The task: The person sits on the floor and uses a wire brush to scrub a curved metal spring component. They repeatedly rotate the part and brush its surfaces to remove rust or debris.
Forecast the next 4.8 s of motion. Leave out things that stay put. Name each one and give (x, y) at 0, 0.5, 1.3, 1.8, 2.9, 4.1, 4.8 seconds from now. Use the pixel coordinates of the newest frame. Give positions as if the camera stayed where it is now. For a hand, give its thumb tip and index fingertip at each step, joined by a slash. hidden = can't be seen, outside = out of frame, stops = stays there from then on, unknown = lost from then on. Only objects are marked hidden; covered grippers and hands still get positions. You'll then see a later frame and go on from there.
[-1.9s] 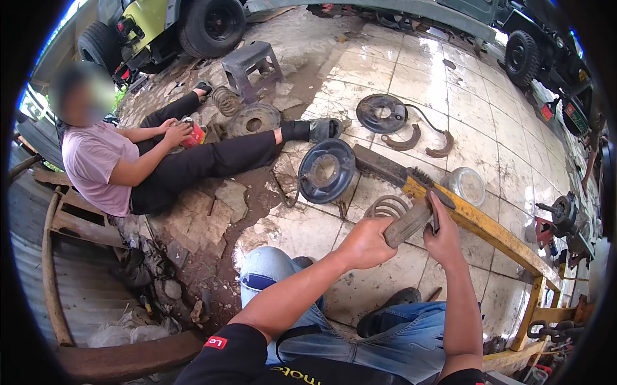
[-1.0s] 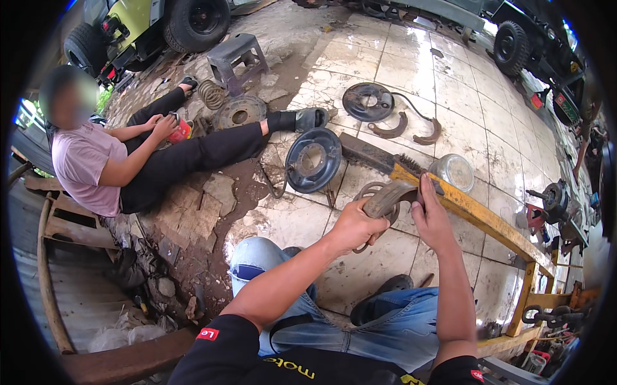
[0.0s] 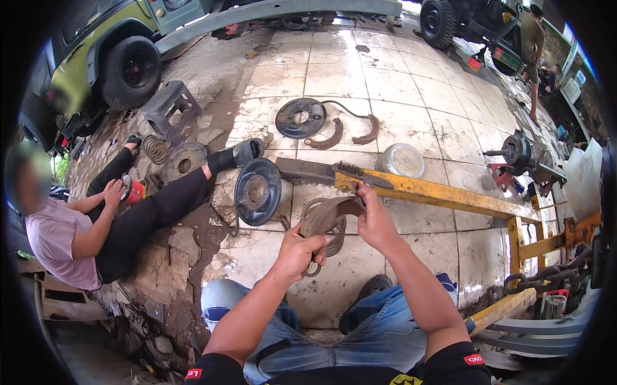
rusty curved brake shoe: (328, 211) (323, 212) (325, 203) (324, 208) (318, 189) (323, 206) (320, 208)
piece of sandpaper: (360, 195) (356, 188) (367, 177) (361, 179) (385, 174) (355, 178) (363, 176)
left hand: (329, 237)/(325, 231) (324, 238)/(322, 234) (317, 231)/(316, 229) (320, 230)/(319, 234) (304, 225)/(305, 227) (323, 238)/(323, 230) (322, 234)/(320, 228)
right hand: (364, 215)/(359, 187) (354, 220)/(344, 190) (361, 204)/(359, 176) (357, 211)/(348, 181) (383, 198)/(386, 167) (356, 213)/(350, 180) (368, 209)/(356, 176)

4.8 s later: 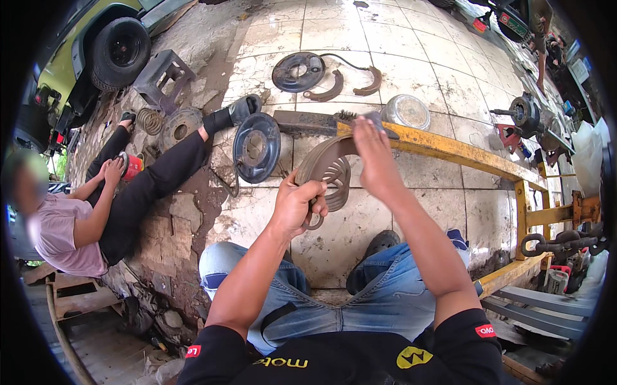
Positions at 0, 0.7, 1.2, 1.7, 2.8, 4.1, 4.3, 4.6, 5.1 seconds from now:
rusty curved brake shoe: (321, 156) (328, 155) (328, 155) (320, 159) (321, 161) (326, 140) (319, 152) (325, 139) (329, 143)
piece of sandpaper: (367, 123) (373, 130) (375, 123) (349, 132) (353, 126) (382, 137) (355, 126) (380, 130) (369, 119)
right hand: (374, 159)/(359, 123) (373, 161)/(362, 125) (372, 160)/(364, 123) (361, 165)/(343, 133) (363, 165)/(347, 130) (376, 165)/(378, 127) (362, 164)/(356, 126) (378, 161)/(375, 124) (373, 156)/(365, 119)

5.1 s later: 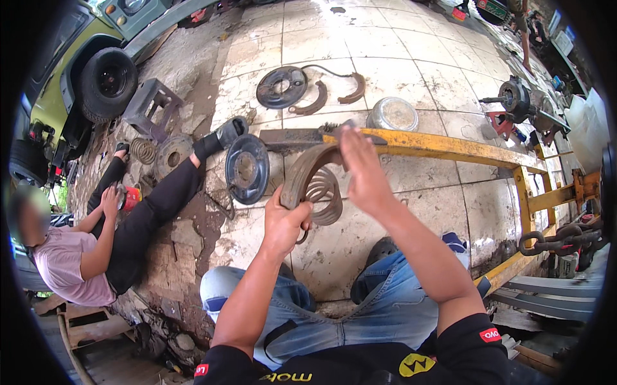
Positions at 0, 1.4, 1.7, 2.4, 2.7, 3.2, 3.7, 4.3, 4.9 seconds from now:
rusty curved brake shoe: (308, 162) (344, 166) (351, 164) (355, 175) (326, 180) (305, 199) (309, 209) (309, 211) (305, 201)
piece of sandpaper: (347, 132) (363, 154) (368, 156) (379, 151) (358, 167) (311, 177) (324, 175) (319, 176) (308, 186)
left hand: (310, 205)/(305, 195) (310, 217)/(329, 193) (316, 218)/(339, 196) (283, 185)/(292, 170) (230, 176)/(260, 174) (267, 179)/(290, 189) (278, 181)/(296, 195) (280, 180)/(295, 194) (278, 175)/(293, 188)
right hand: (356, 168)/(342, 132) (358, 165)/(347, 140) (360, 148)/(352, 140) (386, 139)/(374, 133) (364, 145)/(353, 138) (325, 206)/(304, 187) (330, 201)/(312, 185) (330, 197)/(313, 181) (327, 203)/(306, 187)

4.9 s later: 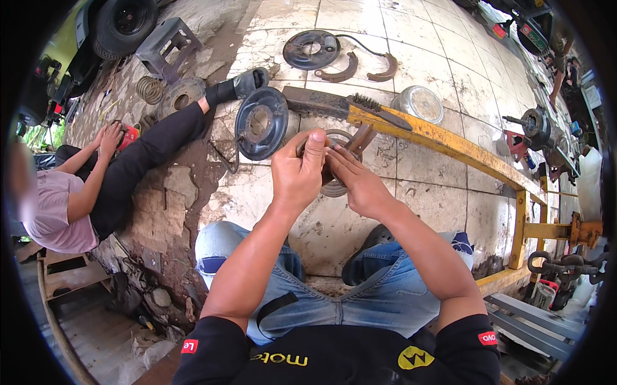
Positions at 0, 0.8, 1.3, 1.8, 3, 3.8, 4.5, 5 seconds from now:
rusty curved brake shoe: (337, 166) (338, 172) (335, 175) (337, 166) (328, 159) (335, 161) (330, 156) (324, 155)
piece of sandpaper: (334, 152) (354, 137) (333, 147) (371, 120) (344, 140) (396, 123) (368, 126) (348, 137)
left hand: (316, 130)/(325, 149) (315, 134)/(323, 153) (310, 129)/(321, 148) (291, 122)/(308, 143) (274, 118)/(297, 136) (251, 129)/(275, 134) (252, 135)/(275, 138) (255, 137)/(277, 138)
right hand: (349, 173)/(332, 152) (358, 165)/(339, 143) (348, 174)/(330, 153) (383, 147)/(366, 122) (372, 157)/(353, 137) (389, 148)/(378, 117) (371, 158)/(360, 128) (363, 162)/(344, 133)

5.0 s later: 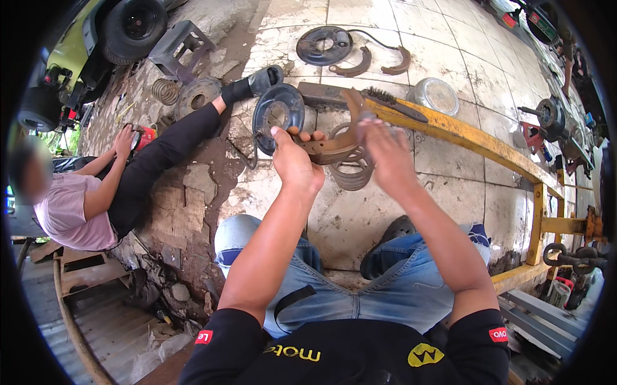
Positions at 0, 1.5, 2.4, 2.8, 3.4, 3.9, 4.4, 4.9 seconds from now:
rusty curved brake shoe: (341, 146) (345, 146) (353, 149) (362, 156) (358, 151) (379, 148) (394, 122) (385, 117)
piece of sandpaper: (364, 129) (357, 129) (384, 104) (403, 95) (405, 113) (406, 114) (434, 101) (428, 96)
left hand: (273, 130)/(295, 130) (262, 124)/(286, 128) (263, 124)/(288, 128) (267, 118)/(294, 126) (264, 118)/(292, 125) (322, 148)/(342, 144) (331, 150)/(355, 132) (355, 156)/(368, 163)
right hand: (380, 154)/(361, 125) (387, 149)/(359, 123) (395, 137)/(377, 112) (414, 130)/(396, 102) (411, 138)/(401, 108) (406, 120)/(401, 108) (440, 100)/(435, 97) (444, 101)/(430, 91)

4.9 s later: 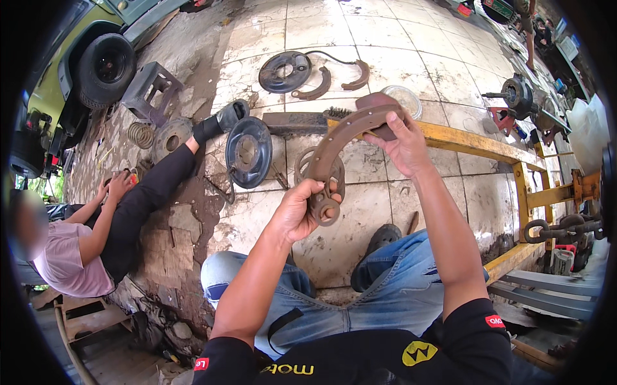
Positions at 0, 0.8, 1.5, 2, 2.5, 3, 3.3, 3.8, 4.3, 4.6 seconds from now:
rusty curved brake shoe: (337, 138) (309, 167) (311, 163) (310, 159) (306, 165) (319, 167) (314, 173) (314, 173) (308, 149) (311, 153)
piece of sandpaper: (377, 108) (318, 139) (340, 133) (337, 129) (320, 137) (332, 133) (322, 135) (324, 135) (350, 121) (351, 128)
left hand: (316, 181)/(330, 184) (319, 191)/(316, 178) (310, 193)/(312, 179) (311, 192)/(309, 173) (309, 192)/(303, 166) (312, 197)/(301, 166) (311, 196)/(301, 166) (309, 196)/(300, 166) (304, 188)/(299, 163) (303, 192)/(302, 166)
right hand: (393, 109)/(379, 103) (335, 171)/(318, 150) (350, 155)/(333, 125) (346, 166)/(327, 131) (345, 170)/(317, 139) (349, 164)/(328, 131) (347, 163)/(320, 130) (351, 165)/(326, 132) (361, 151)/(342, 113) (355, 153)/(340, 118)

